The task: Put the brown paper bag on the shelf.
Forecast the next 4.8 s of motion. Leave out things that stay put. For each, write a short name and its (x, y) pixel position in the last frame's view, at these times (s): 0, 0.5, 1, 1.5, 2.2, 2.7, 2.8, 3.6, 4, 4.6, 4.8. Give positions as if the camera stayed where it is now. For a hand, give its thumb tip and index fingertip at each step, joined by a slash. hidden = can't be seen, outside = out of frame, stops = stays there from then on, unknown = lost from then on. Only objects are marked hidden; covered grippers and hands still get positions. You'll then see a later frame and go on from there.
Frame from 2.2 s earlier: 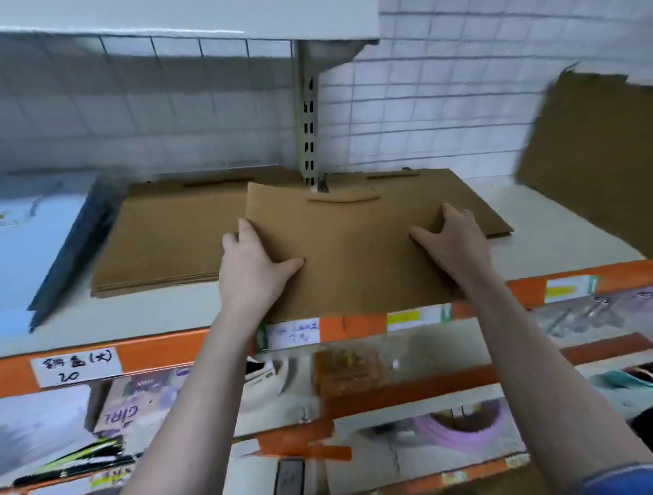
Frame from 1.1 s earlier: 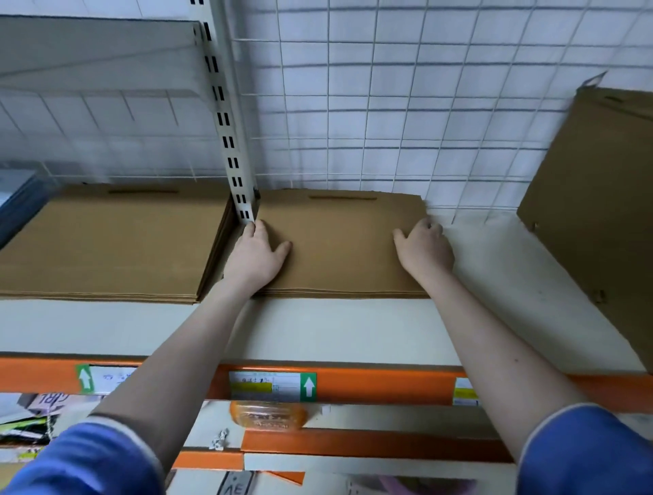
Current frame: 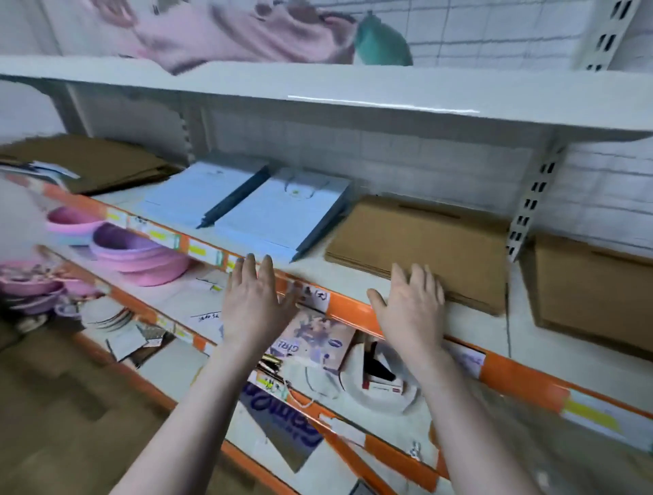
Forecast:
brown paper bag: (107, 163) (107, 163) (107, 163) (107, 163) (104, 164) (105, 158) (103, 157) (69, 172) (77, 197) (207, 275) (282, 285)
left hand: (295, 280)/(262, 251) (78, 267)/(59, 250) (9, 195)/(2, 185) (15, 162)/(13, 153) (73, 155)/(69, 150) (67, 141)/(68, 139) (63, 140)/(64, 140) (25, 164)/(24, 156) (28, 195)/(35, 180) (145, 259)/(158, 228) (224, 268)/(228, 232)
right hand: (370, 287)/(396, 262) (176, 241)/(200, 227) (86, 187)/(106, 181) (67, 170)/(89, 166) (89, 172)/(111, 175) (112, 168)/(136, 172) (116, 166)/(139, 172) (81, 173)/(103, 180) (85, 194)/(111, 206) (230, 307)/(267, 335) (322, 322)/(362, 352)

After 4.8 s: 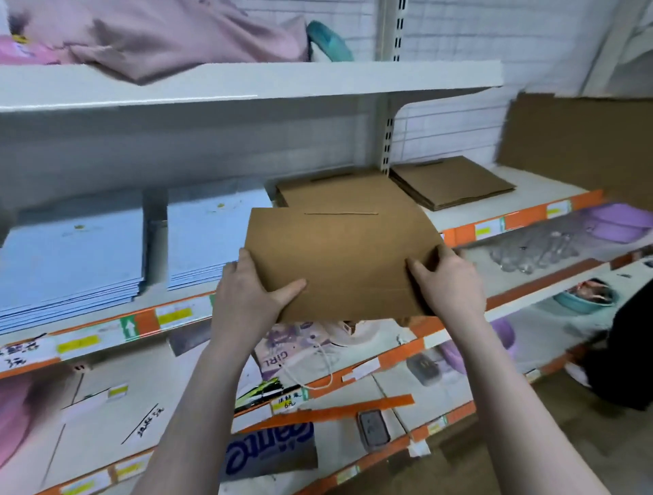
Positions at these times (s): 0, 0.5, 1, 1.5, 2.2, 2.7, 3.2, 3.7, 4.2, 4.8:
brown paper bag: (342, 263) (362, 208) (348, 200) (351, 199) (348, 195) stops
left hand: (303, 276)/(251, 255) (340, 218)/(298, 210) (332, 214)/(292, 207) (322, 208)/(288, 202) (319, 208)/(288, 204) (202, 304)/(139, 304) outside outside outside outside
right hand: (411, 255)/(435, 257) (406, 195)/(419, 198) (384, 187)/(391, 184) (379, 192)/(387, 182) (374, 190)/(375, 178) (267, 261)/(265, 234) outside/(11, 329) outside outside outside

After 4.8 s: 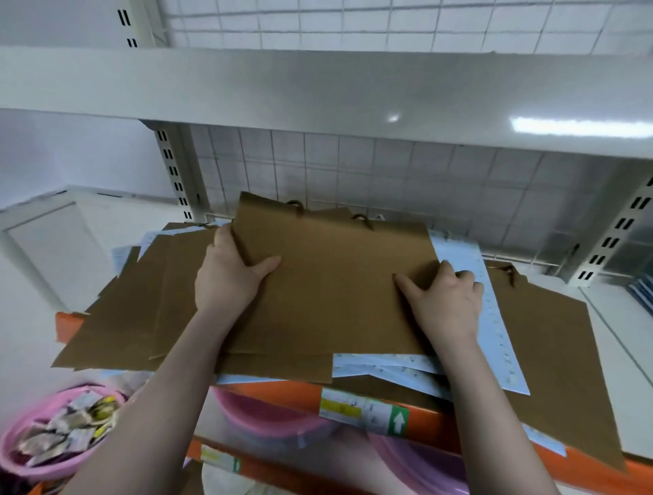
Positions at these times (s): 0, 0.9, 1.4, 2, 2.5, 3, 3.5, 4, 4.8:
brown paper bag: (332, 284) (567, 372) outside hidden hidden outside outside outside outside
left hand: (279, 253)/(232, 225) (502, 393)/(412, 335) outside unknown
right hand: (398, 272)/(440, 268) outside outside unknown

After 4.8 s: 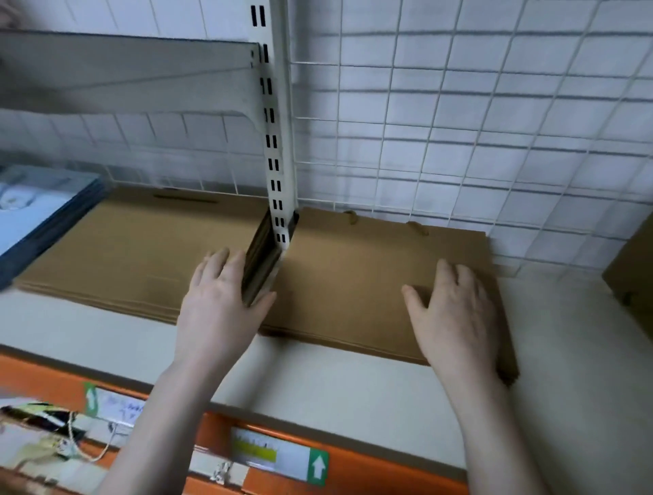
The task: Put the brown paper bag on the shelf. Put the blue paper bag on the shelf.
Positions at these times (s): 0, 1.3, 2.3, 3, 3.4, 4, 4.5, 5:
left hand: (266, 301)/(240, 261) outside outside outside outside outside outside outside
right hand: (408, 281)/(445, 257) outside outside outside outside outside outside outside

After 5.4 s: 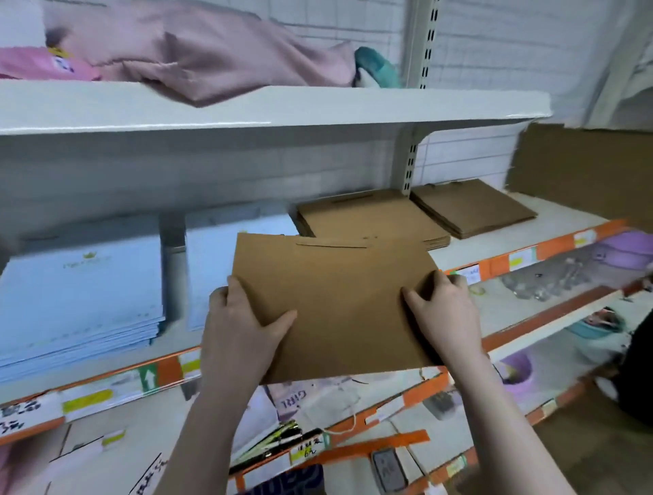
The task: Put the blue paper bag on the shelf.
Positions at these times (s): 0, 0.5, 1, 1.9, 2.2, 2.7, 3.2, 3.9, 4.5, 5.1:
brown paper bag: (337, 306) (380, 257) (455, 234) (424, 237) (420, 239) (407, 232) (407, 232) (407, 232) hidden hidden
left hand: (293, 306)/(232, 270) (382, 242)/(338, 223) (488, 214)/(448, 204) (456, 208)/(427, 201) (455, 206)/(425, 201) (462, 208)/(434, 199) (482, 245)/(457, 241) (430, 399)/(378, 406) outside unknown
right hand: (405, 285)/(430, 286) (448, 225)/(462, 228) (523, 199)/(528, 199) (491, 195)/(495, 195) (489, 193)/(492, 194) (495, 191)/(499, 184) (497, 235)/(494, 219) (437, 314)/(410, 285) (101, 488)/(94, 452) outside

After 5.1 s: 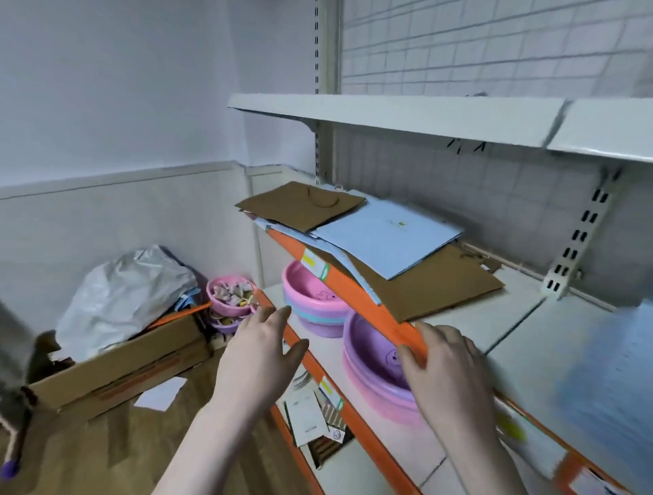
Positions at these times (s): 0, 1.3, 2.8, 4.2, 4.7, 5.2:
brown paper bag with loose rope handle: (301, 204) (292, 206) (254, 211) hidden hidden hidden
left hand: (306, 334)/(290, 295) (288, 196)/(276, 197) (253, 197)/(254, 177) outside unknown
right hand: (400, 351)/(415, 337) (314, 217)/(340, 215) (291, 222)/(310, 227) unknown

